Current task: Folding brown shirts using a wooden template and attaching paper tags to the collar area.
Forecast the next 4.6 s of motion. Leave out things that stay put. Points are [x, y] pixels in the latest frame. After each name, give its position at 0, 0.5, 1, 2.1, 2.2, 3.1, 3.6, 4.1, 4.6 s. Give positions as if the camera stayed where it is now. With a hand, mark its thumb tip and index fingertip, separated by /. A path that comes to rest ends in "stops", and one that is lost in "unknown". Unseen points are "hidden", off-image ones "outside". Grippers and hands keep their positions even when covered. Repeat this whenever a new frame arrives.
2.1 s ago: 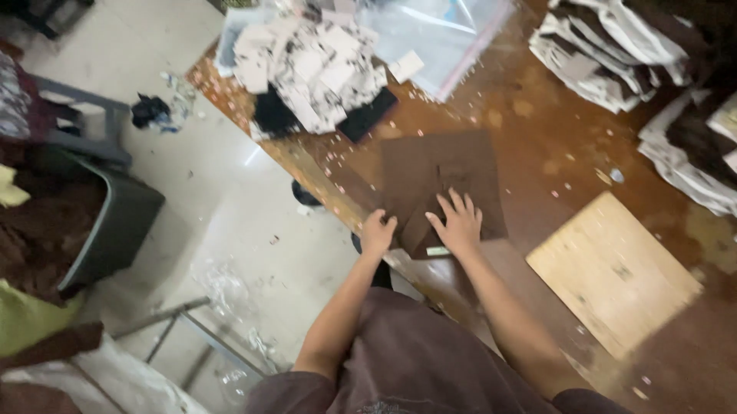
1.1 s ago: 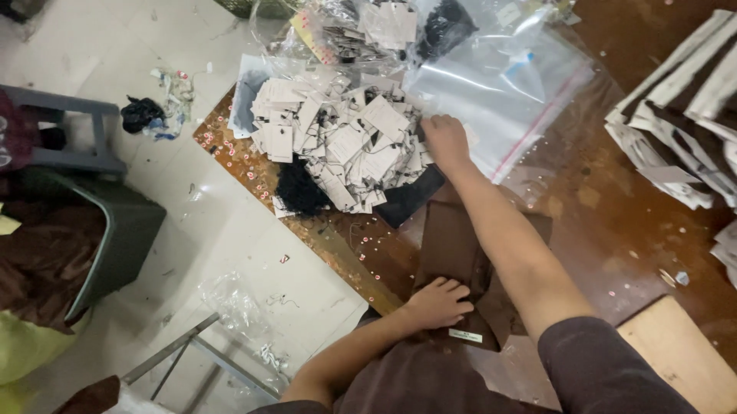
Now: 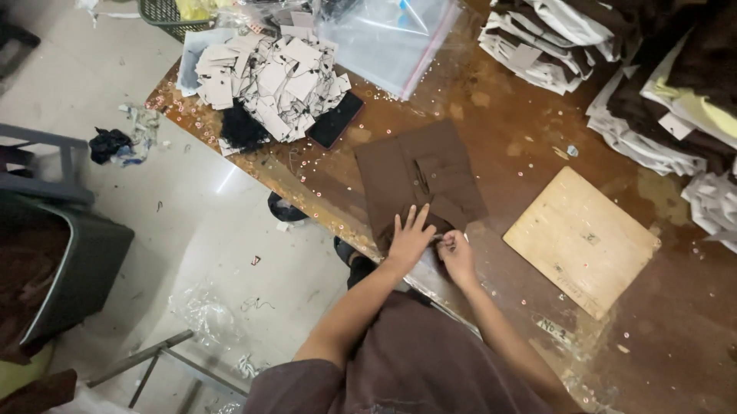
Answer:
brown shirt: [419, 184] [420, 185] [422, 186] [422, 191] [421, 191] [422, 189] [420, 191] [419, 174] [433, 196]
white paper tag: [465, 238] [466, 247] [467, 250] [437, 265] [437, 268] [429, 276] [421, 273] [421, 231] [421, 231]
left hand: [429, 241]/[429, 236] [431, 239]/[435, 239] [419, 219]/[416, 222] [432, 258]/[441, 240] [432, 255]/[441, 238] [433, 249]/[436, 234] [407, 256]/[411, 249] [394, 232]/[400, 228] [408, 256]/[407, 241]
right hand: [440, 248]/[445, 241] [430, 239]/[440, 239] [432, 261]/[431, 247] [441, 256]/[439, 254] [437, 256]/[435, 251] [435, 253]/[432, 248] [421, 273]/[428, 269] [438, 220]/[443, 201] [440, 256]/[452, 231]

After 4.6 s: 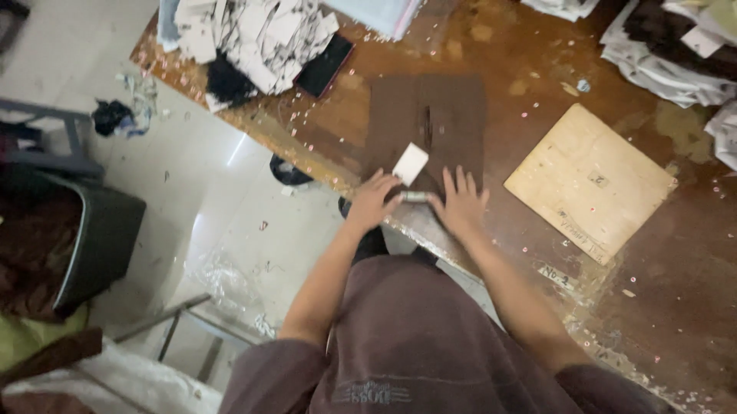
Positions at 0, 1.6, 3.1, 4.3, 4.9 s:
brown shirt: [426, 133] outside outside hidden hidden
white paper tag: [410, 163] outside outside hidden hidden
left hand: [400, 196]/[399, 181] outside outside outside outside
right hand: [432, 195]/[446, 169] outside [523, 21]/[531, 4] [160, 381]/[152, 372] [12, 413]/outside

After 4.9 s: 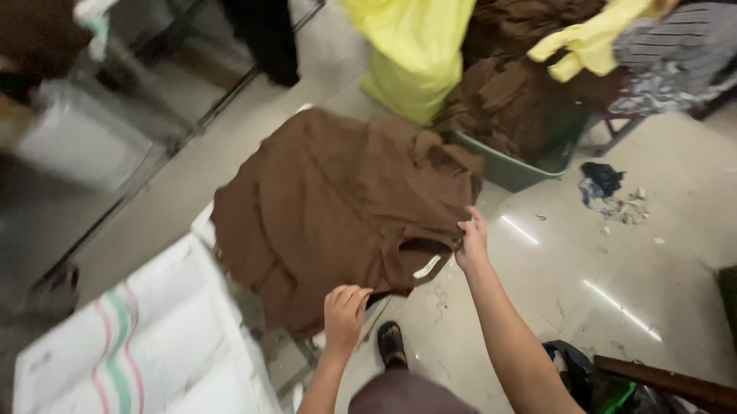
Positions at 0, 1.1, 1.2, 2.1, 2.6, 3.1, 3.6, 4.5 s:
brown shirt: [340, 213] outside outside outside outside outside outside outside
left hand: [368, 296]/[370, 292] outside outside outside outside outside outside outside
right hand: [460, 225]/[466, 208] outside outside outside outside outside outside outside

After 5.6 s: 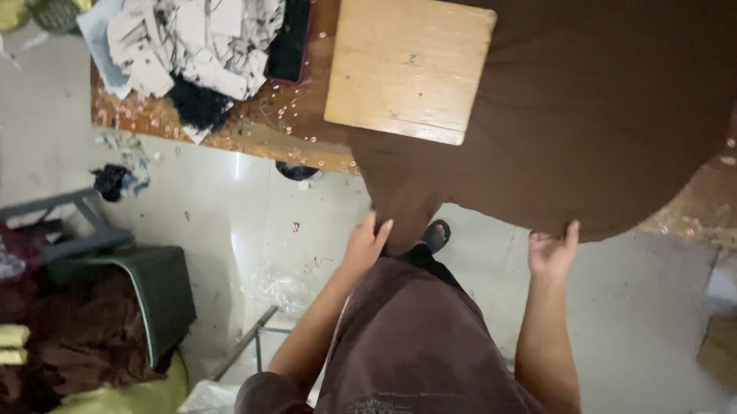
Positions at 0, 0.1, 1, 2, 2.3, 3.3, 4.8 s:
brown shirt: [541, 115] [548, 122] [564, 51] [571, 36] [555, 34] [517, 91] [518, 77]
left hand: [392, 219]/[383, 212] [403, 194]/[381, 176] [417, 130]/[421, 115] [427, 72]/[427, 65] outside [400, 68]/[407, 56] [402, 75]/[395, 52]
right hand: [581, 223]/[570, 219] [597, 213]/[597, 214] [602, 147]/[630, 133] [700, 89]/[689, 75] outside [679, 62]/[682, 44] [481, 69]/[494, 47]

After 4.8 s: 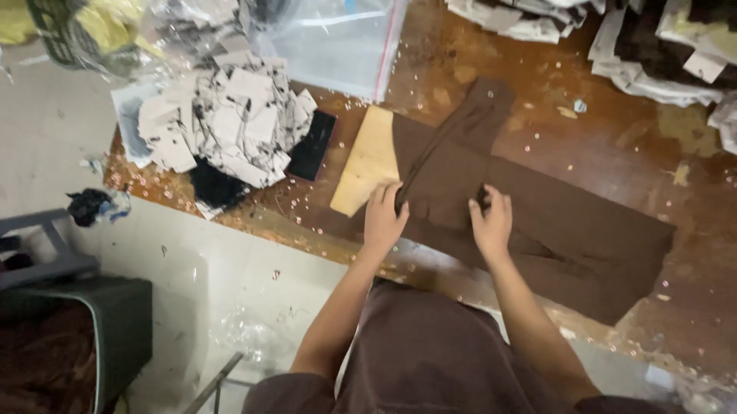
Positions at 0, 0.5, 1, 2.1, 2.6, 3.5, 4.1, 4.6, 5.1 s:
brown shirt: [501, 213] [504, 216] [519, 225] [531, 234] [507, 238] [434, 209] [415, 192] [423, 224] [429, 233]
wooden folding board: [367, 161] [367, 161] [367, 161] [367, 161] [367, 161] [367, 161] [361, 151] [484, 256] [506, 249]
left hand: [406, 205]/[403, 184] [436, 237]/[435, 233] [606, 327]/[622, 303] [607, 325]/[614, 299] [539, 293]/[536, 296] [387, 233]/[382, 225] [356, 214]/[345, 215] [425, 293]/[426, 290] [365, 246]/[339, 238]
right hand: [472, 203]/[484, 188] [575, 223]/[582, 201] [658, 239]/[671, 217] [635, 239]/[631, 228] [610, 273]/[597, 263] [399, 173]/[400, 169] [437, 149]/[444, 136] [474, 192]/[460, 190] [449, 259]/[447, 231]

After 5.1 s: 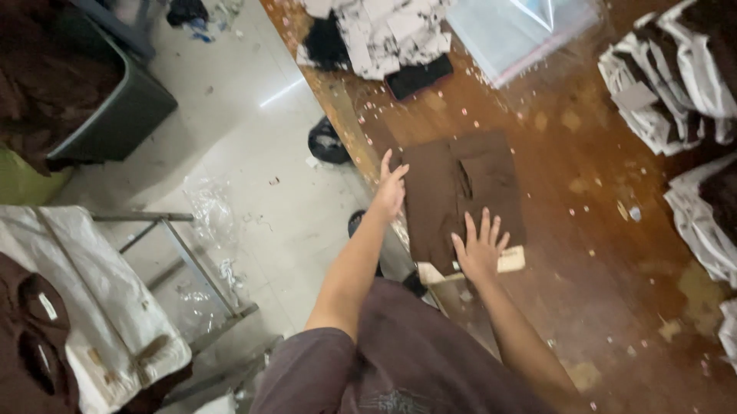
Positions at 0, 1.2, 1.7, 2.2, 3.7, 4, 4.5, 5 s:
brown shirt: [461, 198] [466, 196] [457, 176] [437, 112] [431, 109] [429, 124] [435, 128] [441, 139]
wooden folding board: [504, 261] [530, 323] [579, 257] stops
white paper tag: hidden hidden hidden hidden [408, 171] [398, 206] [462, 193] hidden
left hand: [409, 162]/[389, 147] [457, 219]/[462, 197] [442, 236]/[453, 215] [405, 94]/[403, 99] [412, 159]/[414, 160] [406, 194]/[407, 192] [418, 183]/[424, 176] [431, 203]/[433, 202]
right hand: [454, 236]/[468, 215] [537, 388]/[549, 386] [445, 201]/[463, 182] [421, 133]/[441, 123] [424, 157]/[416, 150] [415, 197]/[409, 192] [519, 163]/[521, 170] [441, 215]/[441, 214]

